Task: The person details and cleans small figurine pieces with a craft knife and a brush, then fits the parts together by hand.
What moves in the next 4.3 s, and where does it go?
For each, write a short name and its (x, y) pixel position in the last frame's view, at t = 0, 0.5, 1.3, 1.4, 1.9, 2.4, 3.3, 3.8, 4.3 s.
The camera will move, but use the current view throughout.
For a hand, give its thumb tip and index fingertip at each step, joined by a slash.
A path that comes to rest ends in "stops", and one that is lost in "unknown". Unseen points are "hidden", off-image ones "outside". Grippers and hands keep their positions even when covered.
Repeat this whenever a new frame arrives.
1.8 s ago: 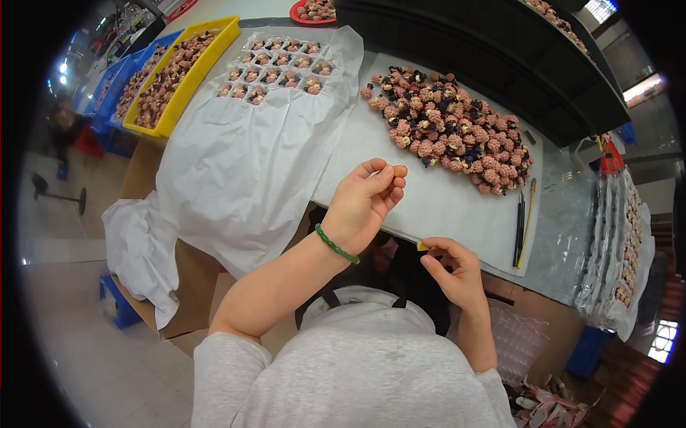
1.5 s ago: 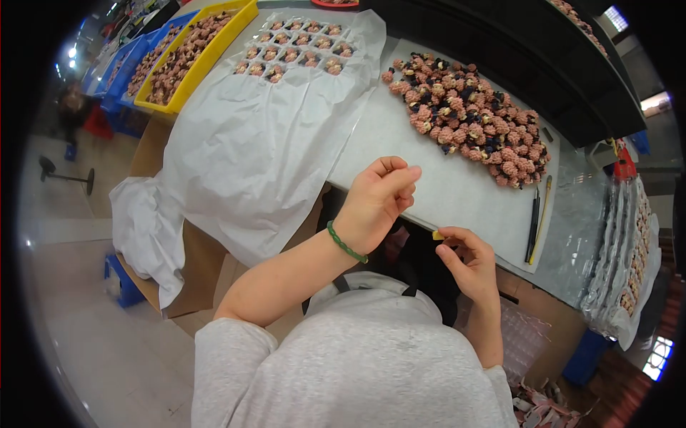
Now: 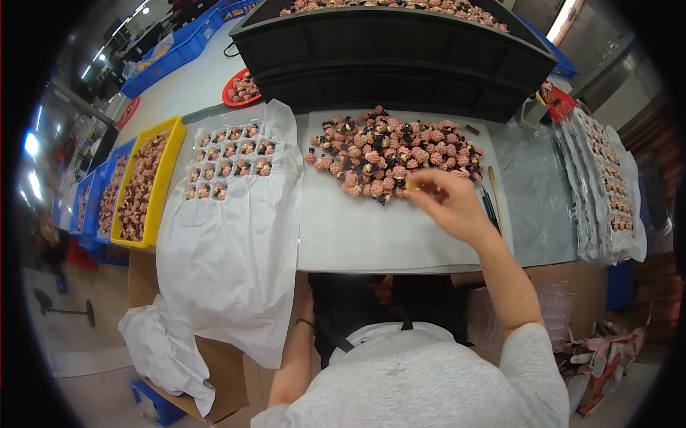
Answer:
pink-haired figurine: hidden hidden (412, 224) (405, 228) (392, 237) (372, 249) (369, 270) hidden hidden
pink-haired figurine: hidden hidden hidden hidden hidden hidden (419, 132) (390, 163) (382, 239)
left hand: (312, 285)/(304, 286) (342, 313)/(336, 298) (386, 230)/(399, 220) (389, 228)/(399, 219) (382, 234)/(390, 226) (363, 229)/(378, 226) (364, 239)/(378, 262) (364, 226)/(370, 217) (373, 228)/(384, 226)
right hand: (413, 198)/(407, 184) (406, 123)/(413, 118) (426, 229)/(421, 220) (415, 239)/(413, 229) (399, 248)/(398, 239) (400, 260)/(402, 258) (409, 131)/(415, 110) (401, 163)/(398, 154) (397, 241)/(388, 231)

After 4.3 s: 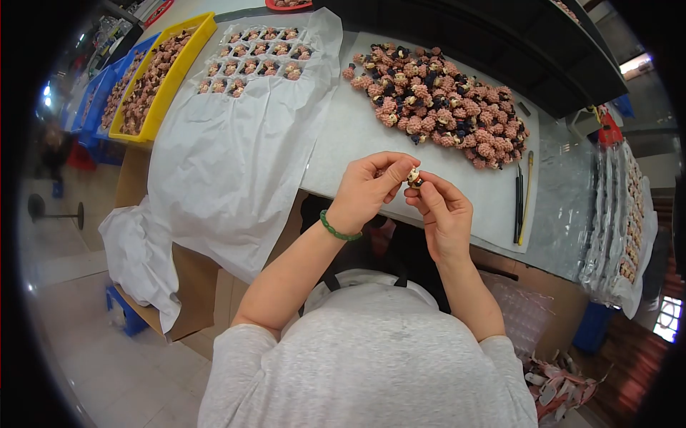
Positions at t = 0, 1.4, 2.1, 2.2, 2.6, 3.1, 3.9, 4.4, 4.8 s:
pink-haired figurine: hidden (266, 102) (259, 96) stops
pink-haired figurine: (414, 178) (278, 90) (265, 88) (263, 88) stops
pink-haired figurine: hidden hidden hidden hidden (440, 67) (408, 173) (383, 178) stops
pink-haired figurine: hidden hidden hidden hidden hidden hidden hidden (426, 98) (399, 175)
left hand: (406, 162)/(417, 166) (283, 103)/(280, 75) (281, 91)/(251, 73) (283, 88)/(252, 68) (369, 133)/(366, 110) (400, 162)/(405, 154) (382, 161)/(391, 153) (377, 154)/(387, 150) (393, 154)/(410, 162)
right hand: (427, 186)/(418, 173) (420, 178)/(404, 178) (411, 167)/(410, 157) (427, 125)/(430, 110) (433, 72)/(440, 63) (413, 188)/(417, 172) (423, 126)/(426, 109) (430, 107)/(427, 93) (417, 170)/(415, 155)

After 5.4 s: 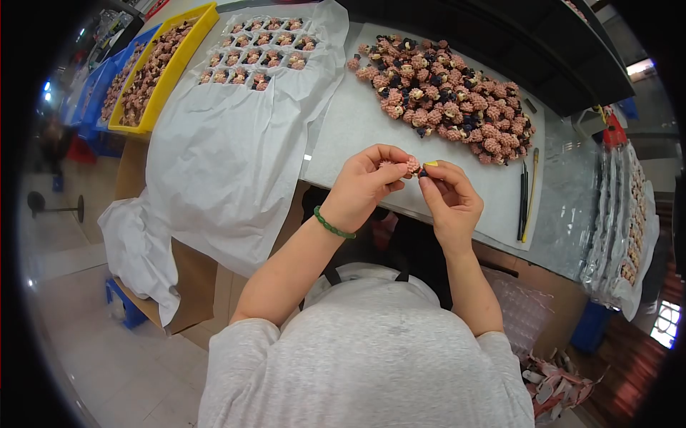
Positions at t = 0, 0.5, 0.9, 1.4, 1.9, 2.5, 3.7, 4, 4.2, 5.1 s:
pink-haired figurine: (386, 167) hidden hidden hidden (282, 84) stops
pink-haired figurine: (415, 168) (408, 170) (317, 87) (295, 81) (281, 78) stops
pink-haired figurine: hidden hidden hidden hidden (415, 41) (410, 171) (374, 171) (373, 165) (372, 160) (393, 159)
pink-haired figurine: hidden hidden hidden hidden hidden hidden hidden (405, 145) (404, 160) (412, 184)
left hand: (402, 165)/(407, 154) (411, 182)/(417, 155) (331, 99)/(323, 67) (309, 92)/(281, 68) (369, 123)/(361, 88) (401, 149)/(411, 148) (372, 150)/(383, 146) (389, 145)/(397, 143) (394, 155)/(402, 149) (396, 167)/(401, 147)
right hand: (423, 183)/(429, 167) (422, 177)/(421, 167) (446, 164)/(428, 158) (441, 143)/(434, 135) (410, 44)/(418, 37) (415, 185)/(415, 167) (435, 82)/(446, 58) (409, 157)/(408, 121) (405, 180)/(416, 146) (422, 179)/(424, 169)

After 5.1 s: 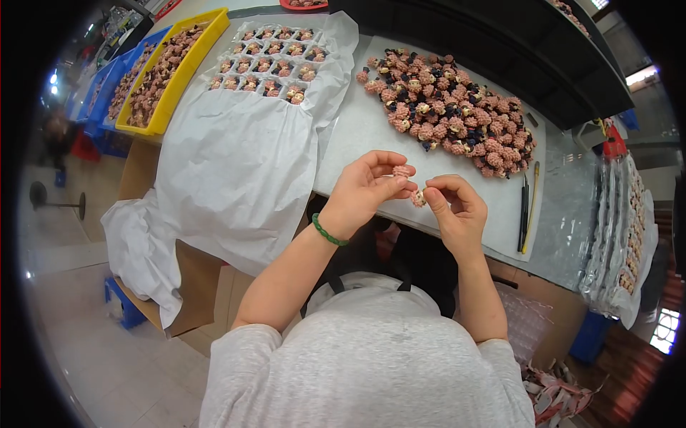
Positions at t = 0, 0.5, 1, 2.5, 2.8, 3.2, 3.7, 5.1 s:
pink-haired figurine: (400, 172) (294, 138) hidden (201, 107) stops
pink-haired figurine: (418, 197) (312, 131) hidden (204, 102) stops
pink-haired figurine: hidden hidden hidden (434, 75) (413, 171) (412, 184) (393, 182) (390, 182)
left hand: (403, 180)/(408, 161) (310, 136)/(311, 110) (216, 105)/(205, 90) (367, 163)/(376, 141) (398, 159)/(406, 153) (410, 165)/(412, 165) (393, 166)/(400, 158) (407, 186)/(417, 168)
right hand: (428, 192)/(430, 182) (422, 176)/(409, 169) (410, 187)/(402, 181) (433, 89)/(434, 66) (408, 180)/(419, 150) (419, 193)/(417, 174) (417, 177)/(420, 159) (426, 195)/(439, 167)

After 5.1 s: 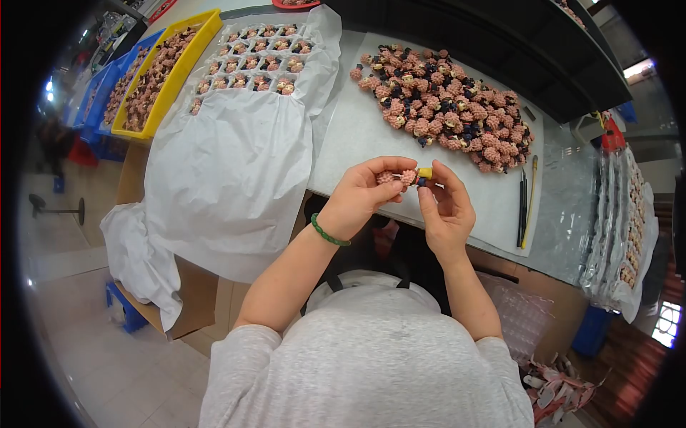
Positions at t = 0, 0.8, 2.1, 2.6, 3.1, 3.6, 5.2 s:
pink-haired figurine: (385, 179) hidden (407, 177) hidden hidden hidden hidden
pink-haired figurine: (413, 178) (432, 183) (430, 178) (430, 182) (431, 181) (431, 181) (432, 187)
wooden-handled brush: (532, 201) (532, 201) (509, 198) (535, 222) (536, 190) stops
black craft knife: (522, 208) (522, 208) (522, 208) (522, 208) (522, 208) (519, 208) (482, 199)
left hand: (402, 183)/(412, 164) (429, 177)/(435, 166) (426, 178)/(434, 169) (424, 177)/(432, 169) (425, 174)/(432, 166) (425, 174)/(435, 169) (432, 182)/(439, 177)
right hand: (421, 192)/(435, 163) (524, 181)/(534, 168) (476, 182)/(467, 181) (524, 187)/(527, 180) (545, 182)/(548, 169) (516, 199)/(523, 182) (441, 200)/(452, 191)

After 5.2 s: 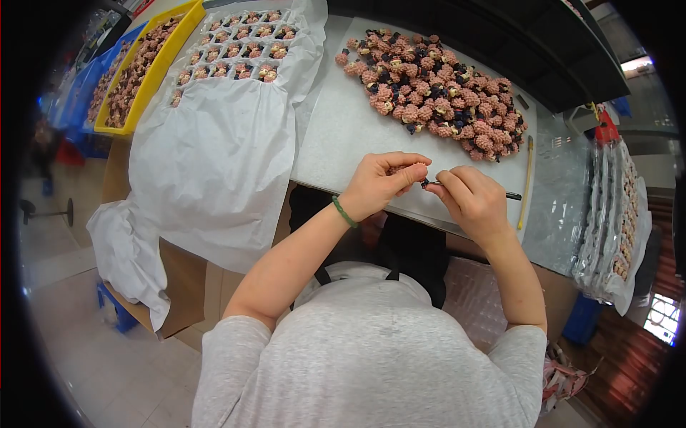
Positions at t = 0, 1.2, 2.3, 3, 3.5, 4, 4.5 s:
pink-haired figurine: (422, 177) (422, 177) (426, 173) (400, 175) (186, 88) hidden hidden
black craft knife: (475, 189) hidden (493, 192) (493, 192) (493, 192) (487, 184) (517, 196)
left hand: (422, 171)/(430, 165) (422, 171)/(428, 165) (420, 181)/(430, 159) (410, 186)/(415, 155) (193, 91)/(187, 83) (211, 91)/(186, 83) (207, 84)/(186, 69)

